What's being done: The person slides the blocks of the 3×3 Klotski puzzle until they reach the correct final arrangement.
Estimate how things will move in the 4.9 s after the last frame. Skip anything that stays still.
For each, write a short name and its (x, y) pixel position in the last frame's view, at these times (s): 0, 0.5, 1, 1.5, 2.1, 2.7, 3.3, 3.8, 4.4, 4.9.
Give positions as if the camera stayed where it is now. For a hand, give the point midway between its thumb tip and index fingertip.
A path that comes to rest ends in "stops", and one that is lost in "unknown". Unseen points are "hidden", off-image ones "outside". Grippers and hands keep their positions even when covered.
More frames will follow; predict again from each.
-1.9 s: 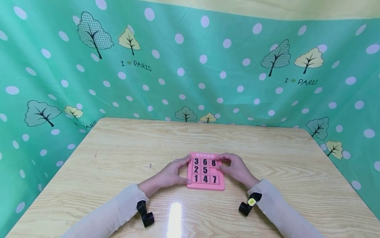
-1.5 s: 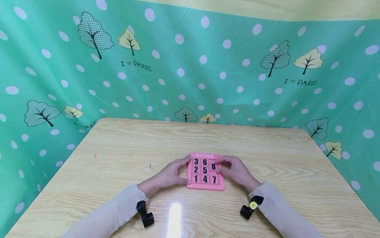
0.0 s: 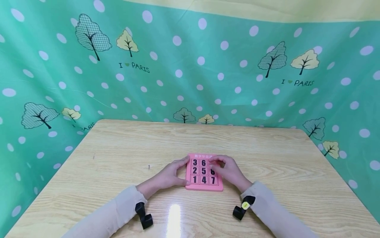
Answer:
right hand: (207, 165) (203, 162) (200, 162) stops

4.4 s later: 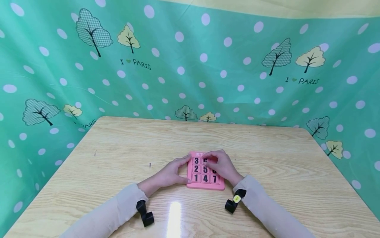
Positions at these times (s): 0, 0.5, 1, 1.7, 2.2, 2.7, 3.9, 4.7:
pink number 6 tile: (205, 161) (206, 161) (207, 161) (214, 161) stops

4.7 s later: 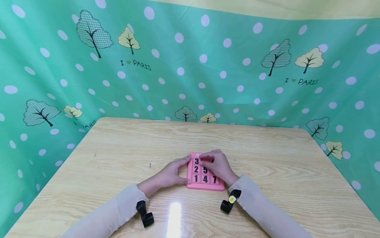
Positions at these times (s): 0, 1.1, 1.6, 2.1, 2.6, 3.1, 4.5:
pink number 3 tile: (197, 161) (197, 161) (197, 161) (200, 161) (204, 162) (205, 162) hidden
right hand: (197, 161) (191, 161) (191, 161) (194, 162) (198, 162) (201, 161) (198, 169)

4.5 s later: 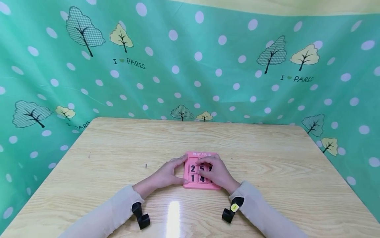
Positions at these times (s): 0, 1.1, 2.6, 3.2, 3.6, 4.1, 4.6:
pink number 2 tile: (192, 169) (193, 162) stops
pink number 1 tile: (192, 178) (192, 178) (193, 178) (193, 175) (193, 171) stops
right hand: (194, 169) (193, 163) (194, 180) (193, 177) (192, 171) (193, 169) (199, 174)

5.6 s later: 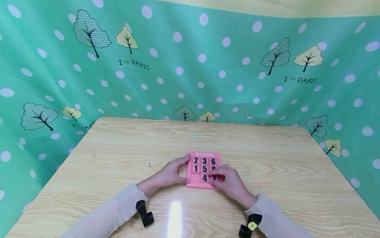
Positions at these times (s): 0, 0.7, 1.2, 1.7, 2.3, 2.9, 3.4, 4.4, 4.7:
pink number 4 tile: (205, 178) (203, 179) (198, 178) stops
pink number 7 tile: (214, 178) (214, 178) (214, 178) (214, 178) (215, 179) (215, 179) (210, 179) (206, 179) (206, 179)
right hand: (207, 180) (204, 181) (199, 180) (201, 179) (215, 181) (217, 182) (212, 181) (214, 174) (215, 172)

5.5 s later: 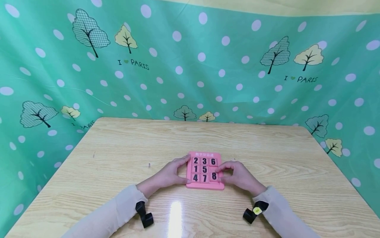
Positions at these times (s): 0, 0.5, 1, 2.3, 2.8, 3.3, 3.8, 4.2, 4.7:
pink number 6 tile: (213, 161) (213, 161) (213, 161) (214, 168) stops
right hand: (215, 178) (215, 179) (216, 164) (215, 169) (214, 170) (204, 162) (200, 161) stops

